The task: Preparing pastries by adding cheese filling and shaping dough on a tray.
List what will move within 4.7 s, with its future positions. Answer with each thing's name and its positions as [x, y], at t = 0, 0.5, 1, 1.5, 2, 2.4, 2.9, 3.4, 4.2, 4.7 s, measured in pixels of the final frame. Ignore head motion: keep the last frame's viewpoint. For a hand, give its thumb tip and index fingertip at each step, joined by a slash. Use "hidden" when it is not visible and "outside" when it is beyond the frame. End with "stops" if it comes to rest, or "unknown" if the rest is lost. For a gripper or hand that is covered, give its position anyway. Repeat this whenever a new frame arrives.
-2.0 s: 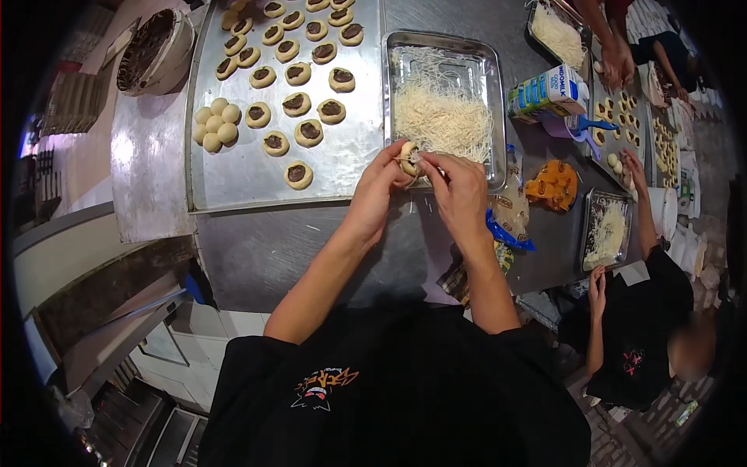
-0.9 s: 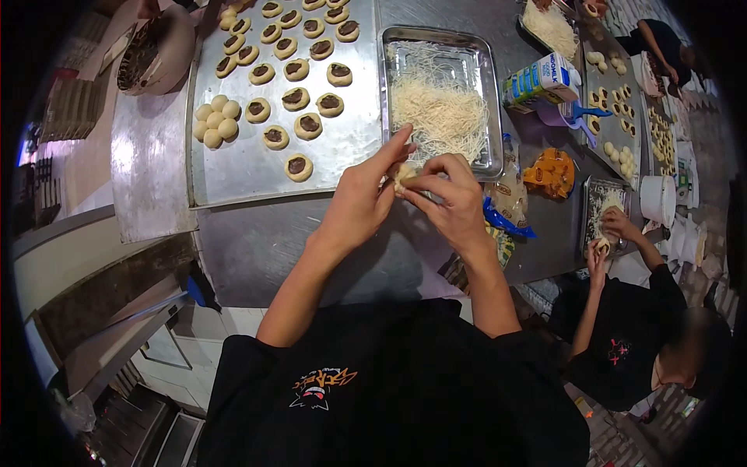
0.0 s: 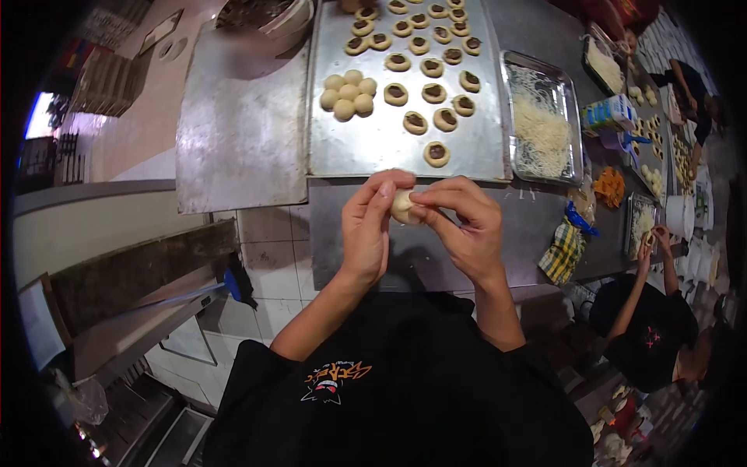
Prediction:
filled dough piece: [406, 207] [334, 225] [337, 235] [366, 228] [433, 222] [444, 223] [470, 142] stops
filled dough piece: [437, 153] [437, 153] [437, 153] [437, 153] [437, 153] [437, 153] [437, 153] [439, 153] [527, 151] [536, 148]
left hand: [385, 181]/[405, 177] [324, 179]/[353, 179] [324, 188]/[366, 186] [358, 178]/[386, 189] [422, 181]/[442, 191] [420, 184]/[439, 195] [417, 154]/[412, 149] [428, 160]/[421, 157] [503, 139]/[513, 144] [519, 137]/[526, 140]
right hand: [419, 211]/[418, 188] [349, 239]/[343, 220] [357, 239]/[353, 225] [383, 240]/[380, 228] [442, 230]/[440, 218] [461, 224]/[459, 210] [469, 148]/[472, 140] [477, 140]/[482, 132] [556, 148]/[561, 145] [544, 150]/[546, 142]

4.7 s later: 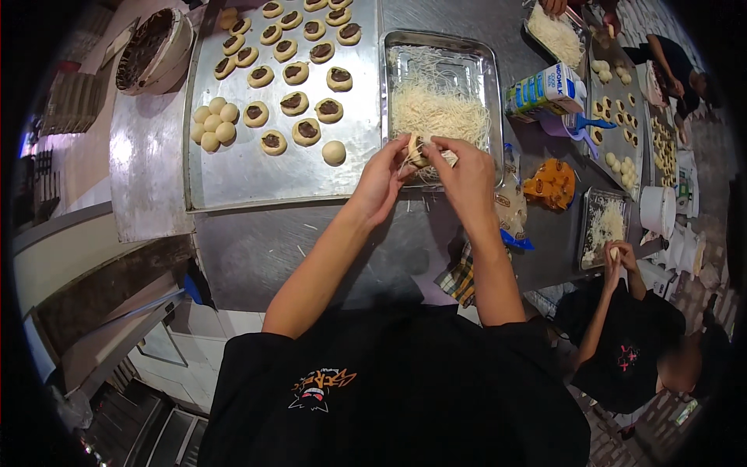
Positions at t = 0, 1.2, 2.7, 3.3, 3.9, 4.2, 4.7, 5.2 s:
filled dough piece: [417, 151] [414, 163] [411, 178] [370, 213] [294, 252] [249, 265] [213, 270] [227, 257]
left hand: [398, 138]/[416, 138] [417, 185]/[415, 145] [395, 169]/[378, 126] [332, 185]/[379, 162] [251, 201]/[301, 177] [205, 217]/[253, 200] [172, 230]/[206, 221] [214, 206]/[234, 219]
right hand: [434, 151]/[440, 139] [429, 166]/[430, 159] [423, 187]/[423, 166] [386, 227]/[385, 200] [302, 257]/[292, 240] [257, 274]/[243, 252] [219, 272]/[212, 259] [224, 265]/[214, 252]

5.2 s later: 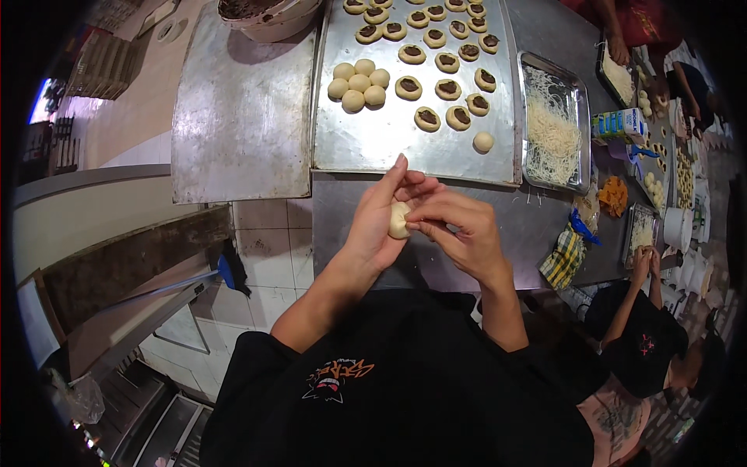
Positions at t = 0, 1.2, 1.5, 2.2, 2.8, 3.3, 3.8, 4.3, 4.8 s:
filled dough piece: [399, 219] [489, 129] stops
filled dough piece: [477, 104] [477, 104] [489, 99] [488, 168] [536, 148] [552, 146] [532, 166] [504, 198] [435, 268]
steel tray of shredded cheese: [554, 124] [554, 124] [554, 124] [549, 113] [557, 104] stops
left hand: [391, 162]/[417, 180] [349, 145]/[377, 150] [401, 126]/[430, 136] [466, 146]/[485, 150] [519, 128]/[529, 137] [552, 152]/[548, 133] [530, 170]/[524, 150] [492, 207]/[530, 151] [352, 246]/[447, 174]
right hand: [416, 225]/[410, 209] [497, 108]/[499, 107] [505, 104]/[500, 106] [554, 165]/[569, 165] [565, 141]/[565, 141] [556, 147]/[557, 141] [538, 186]/[543, 169] [495, 214]/[501, 196] [438, 297]/[445, 274]

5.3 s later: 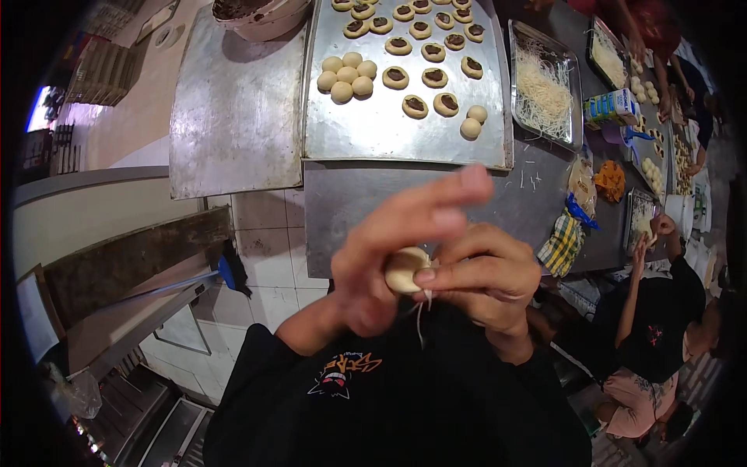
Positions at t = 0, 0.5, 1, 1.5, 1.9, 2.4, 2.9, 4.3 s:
filled dough piece: [407, 270] [425, 257] [441, 260] [420, 254] [422, 240] [410, 244] [406, 238] [419, 190]
left hand: [369, 287]/[464, 216] [416, 184]/[460, 188] [446, 241]/[472, 237] [424, 162]/[471, 193] [429, 219]/[462, 210] [411, 161]/[446, 184] [399, 202]/[419, 203] [390, 158]/[418, 162]
right hand: [424, 304]/[422, 280] [429, 277]/[432, 254] [442, 267]/[445, 243] [433, 258]/[429, 243] [436, 262]/[434, 241] [424, 263]/[420, 239] [428, 247]/[423, 226] [432, 208]/[433, 176]

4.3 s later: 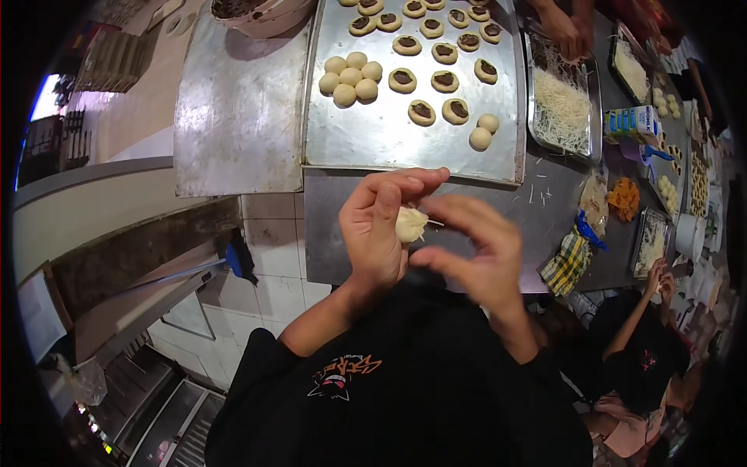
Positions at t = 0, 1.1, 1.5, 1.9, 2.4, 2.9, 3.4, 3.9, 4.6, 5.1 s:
filled dough piece: [410, 224] [503, 153] [498, 140] stops
filled dough piece: [455, 111] [455, 111] [455, 111] [455, 111] [444, 140] [453, 201] [474, 177] [540, 120] [533, 123] [549, 121]
left hand: [380, 189]/[413, 190] [384, 173]/[412, 182] [361, 166]/[386, 170] [361, 165]/[380, 167] [373, 161]/[399, 160] [427, 183]/[455, 188] [453, 161]/[476, 164] [526, 104]/[536, 116] [519, 104]/[528, 115] [542, 107]/[548, 111]
right hand: [426, 238]/[429, 205] [507, 157]/[510, 151] [505, 138]/[513, 135] [502, 113]/[504, 106] [464, 128]/[459, 132] [559, 136]/[568, 130] [553, 128]/[564, 128] [572, 120]/[577, 122] [556, 129]/[561, 127] [561, 126]/[562, 122]

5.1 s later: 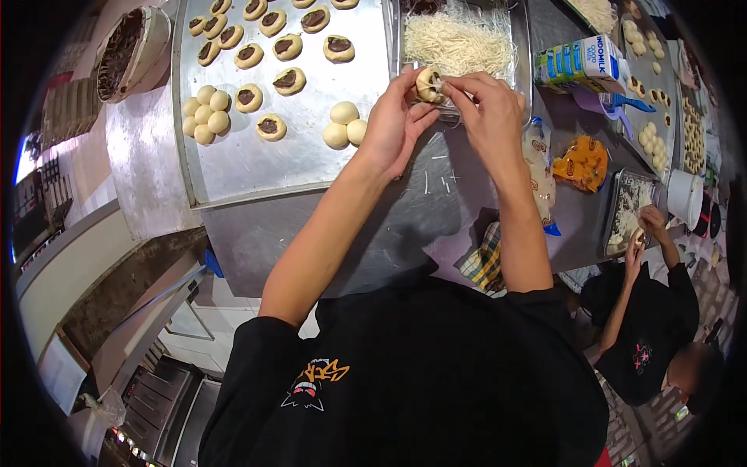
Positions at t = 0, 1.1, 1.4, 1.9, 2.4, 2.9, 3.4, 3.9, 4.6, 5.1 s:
filled dough piece: [430, 85] [416, 138] [394, 182] [352, 267] [344, 292] [310, 302] [271, 300] [266, 292] [261, 256] [343, 161]
left hand: [408, 73]/[430, 72] [410, 153]/[428, 97] [392, 198]/[423, 115] [298, 219]/[361, 184] [277, 257]/[366, 211] [271, 231]/[338, 235] [237, 257]/[271, 257] [255, 236]/[278, 243] [235, 206]/[264, 212] [269, 187]/[289, 181]
right hand: [449, 88]/[453, 81] [434, 160]/[435, 134] [406, 194]/[408, 178] [371, 281]/[363, 263] [363, 299]/[355, 274] [324, 309]/[315, 293] [282, 308]/[275, 294] [270, 304]/[263, 294] [277, 268]/[265, 254] [338, 174]/[353, 146]

